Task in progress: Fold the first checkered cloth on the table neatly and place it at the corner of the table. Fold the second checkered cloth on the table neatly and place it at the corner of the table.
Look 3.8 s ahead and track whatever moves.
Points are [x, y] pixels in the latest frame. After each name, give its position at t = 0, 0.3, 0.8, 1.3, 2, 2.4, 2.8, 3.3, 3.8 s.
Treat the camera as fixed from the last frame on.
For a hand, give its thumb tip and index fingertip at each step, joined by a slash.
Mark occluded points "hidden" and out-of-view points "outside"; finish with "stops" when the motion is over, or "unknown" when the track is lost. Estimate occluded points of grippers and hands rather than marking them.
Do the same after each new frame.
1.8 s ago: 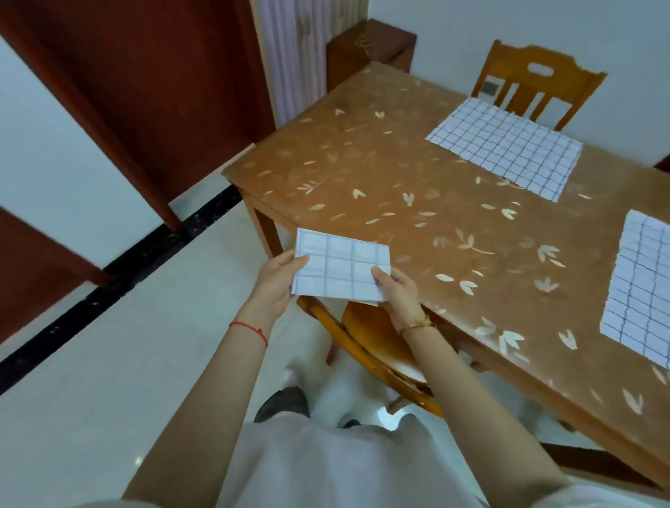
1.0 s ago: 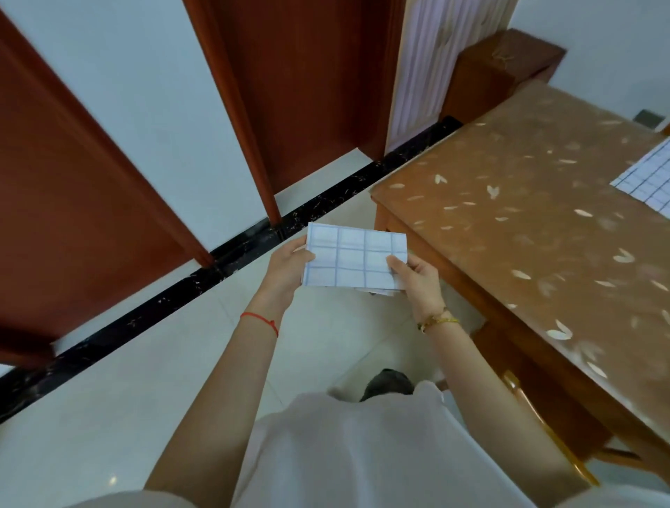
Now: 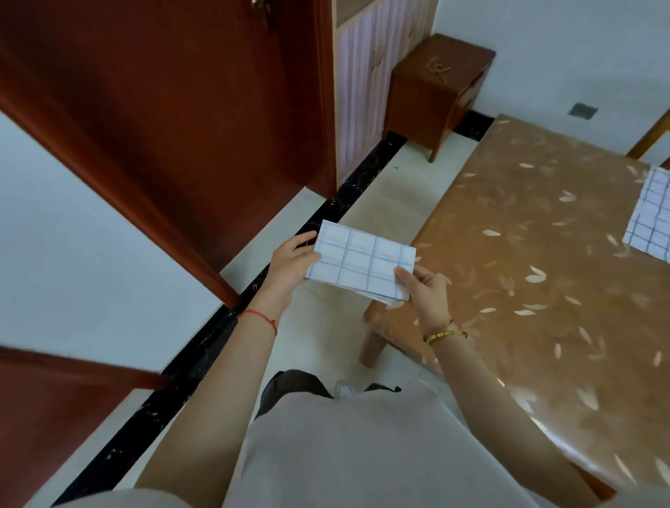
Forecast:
white checkered cloth: [362, 262] [376, 212] [373, 178] [424, 220] [443, 255] [440, 262] [441, 253] [442, 245] [442, 245]
left hand: [318, 258]/[317, 236] [341, 213]/[349, 192] [365, 176]/[378, 167] [421, 211]/[444, 210] [438, 239]/[449, 247] [434, 245]/[443, 257] [440, 241]/[444, 249] [488, 176]/[496, 177] [471, 84]/[476, 88]
right hand: [398, 274]/[392, 275] [409, 242]/[408, 239] [394, 230]/[399, 229] [416, 279]/[419, 270] [420, 299]/[417, 297] [414, 306]/[415, 306] [414, 312]/[413, 309] [491, 239]/[487, 237] [495, 141]/[491, 140]

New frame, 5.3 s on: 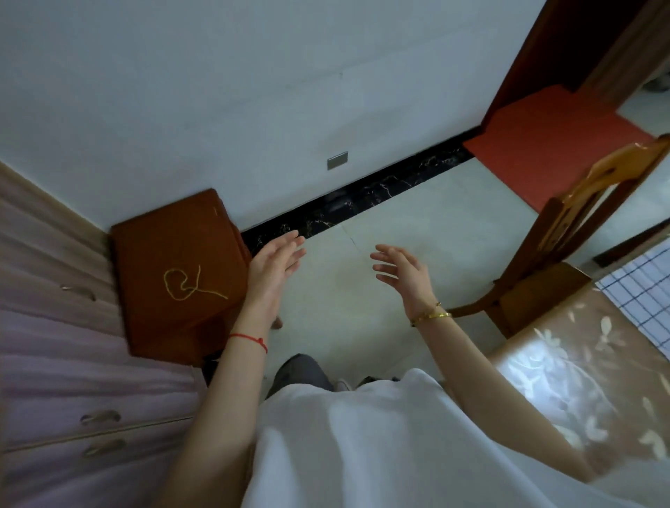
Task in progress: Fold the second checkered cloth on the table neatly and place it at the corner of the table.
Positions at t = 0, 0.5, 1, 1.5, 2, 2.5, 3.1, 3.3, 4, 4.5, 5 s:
left hand: [295, 243]/[299, 234] [342, 131]/[349, 129] [402, 92]/[412, 93] [509, 61]/[518, 64] [622, 54]/[633, 58] outside outside outside outside outside outside
right hand: [389, 252]/[376, 250] [414, 174]/[404, 168] [464, 150]/[457, 143] [569, 110]/[564, 107] [669, 116]/[666, 111] outside outside outside outside outside outside

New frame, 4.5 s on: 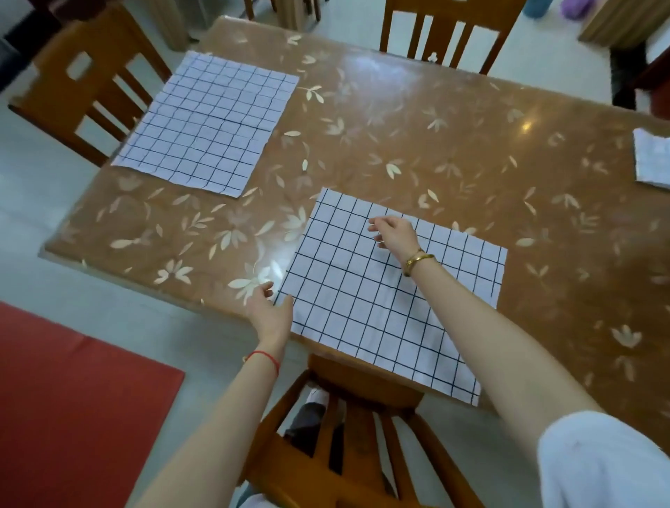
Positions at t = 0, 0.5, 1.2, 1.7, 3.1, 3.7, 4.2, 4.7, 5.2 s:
white checkered cloth: [392, 290] [392, 290] [377, 298] [374, 290] [449, 305] [422, 304] [414, 277] [412, 246] [408, 247]
left hand: [288, 298]/[273, 286] [291, 306]/[273, 295] [279, 304]/[273, 301] [270, 235]/[271, 236] [346, 46]/[341, 32] [372, 137]/[371, 138] [370, 162]/[365, 167] [340, 245]/[336, 238] [331, 269]/[336, 258]
right hand: [378, 220]/[369, 225] [335, 209]/[334, 195] [347, 204]/[344, 203] [435, 199]/[429, 189] outside [632, 203]/[617, 211] [546, 214]/[542, 210] [499, 285]/[496, 285] [492, 291]/[482, 298]

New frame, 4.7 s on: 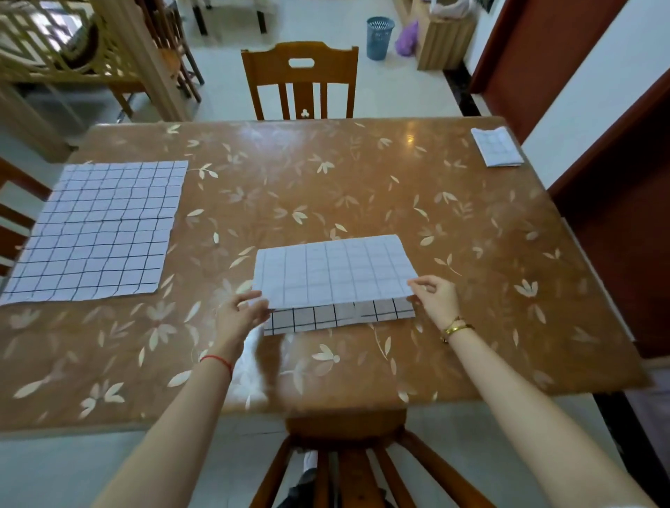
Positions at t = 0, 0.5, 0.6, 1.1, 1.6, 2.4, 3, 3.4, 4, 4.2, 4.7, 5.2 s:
white checkered cloth: [334, 280] [333, 280] [333, 281] [333, 281] [336, 287] [339, 353] stops
left hand: [267, 303]/[262, 298] [268, 328]/[271, 316] [268, 327]/[271, 319] [274, 323]/[261, 321] [279, 326]/[265, 321] [267, 397]/[256, 394] [286, 348]/[283, 317] [284, 340]/[284, 309] [286, 343]/[286, 314] [282, 326]/[285, 310] [271, 311]/[272, 301] [263, 309]/[258, 303]
right hand: [414, 287]/[411, 287] [413, 293]/[409, 302] [413, 293]/[413, 305] [402, 308]/[414, 306] [403, 318]/[408, 317] [415, 395]/[428, 405] [325, 339]/[323, 314] [306, 327]/[302, 303] [405, 317]/[413, 298] [366, 321]/[367, 299] [332, 333]/[331, 310] [332, 331]/[331, 310]

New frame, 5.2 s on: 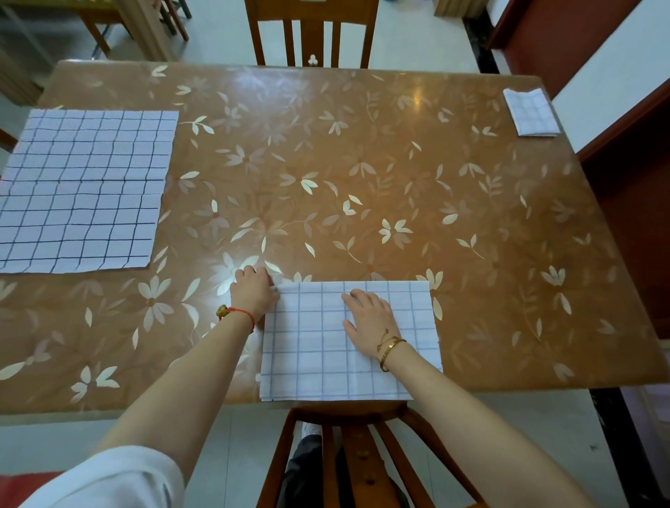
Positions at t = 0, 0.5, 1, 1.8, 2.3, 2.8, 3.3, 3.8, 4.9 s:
white checkered cloth: [352, 339] [352, 339] [354, 341] [371, 348] [392, 341] [398, 338] [403, 345] [404, 344] [339, 339]
left hand: [270, 289]/[264, 281] [278, 303]/[268, 306] [283, 333]/[270, 337] [330, 318]/[329, 278] [380, 320]/[384, 276] [433, 339]/[414, 295] [358, 354]/[349, 345] [370, 357]/[372, 360] [294, 344]/[286, 331]
right hand: [346, 317]/[345, 293] [345, 316]/[344, 293] [346, 318]/[344, 293] [347, 332]/[344, 293] [406, 301]/[392, 307] [424, 320]/[432, 337] [440, 339]/[450, 344] [442, 339]/[455, 346] [383, 321]/[389, 316]

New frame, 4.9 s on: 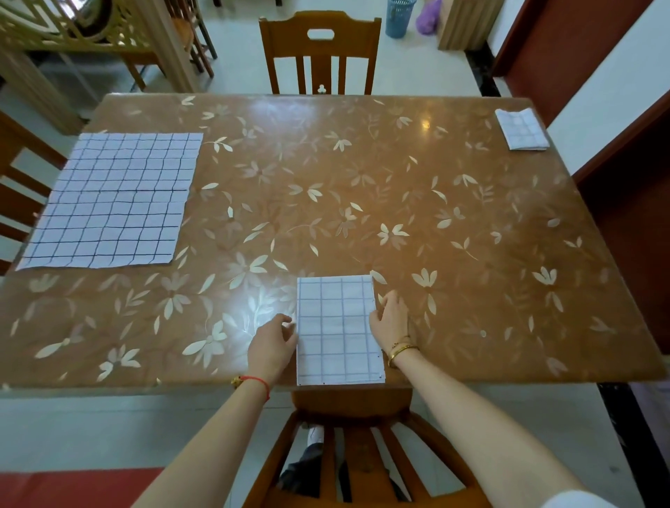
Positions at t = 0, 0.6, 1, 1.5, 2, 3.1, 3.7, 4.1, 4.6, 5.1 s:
white checkered cloth: [338, 329] [337, 328] [337, 328] [337, 328] [337, 328] [337, 328] [337, 328] [338, 328] [339, 345] [340, 352]
left hand: [296, 331]/[290, 320] [304, 316]/[304, 283] [304, 315]/[304, 281] [301, 313]/[304, 281] [297, 317]/[301, 289] [290, 371]/[296, 366] [302, 305]/[293, 291] [306, 298]/[305, 294] [298, 325]/[303, 323] [291, 370]/[304, 366]
right hand: [378, 312]/[384, 308] [322, 302]/[316, 280] [340, 299]/[339, 276] [338, 288]/[337, 267] [323, 297]/[314, 277] [329, 293]/[324, 274] [360, 326]/[347, 326] [363, 325]/[349, 324] [371, 328]/[357, 330] [376, 337]/[376, 333]

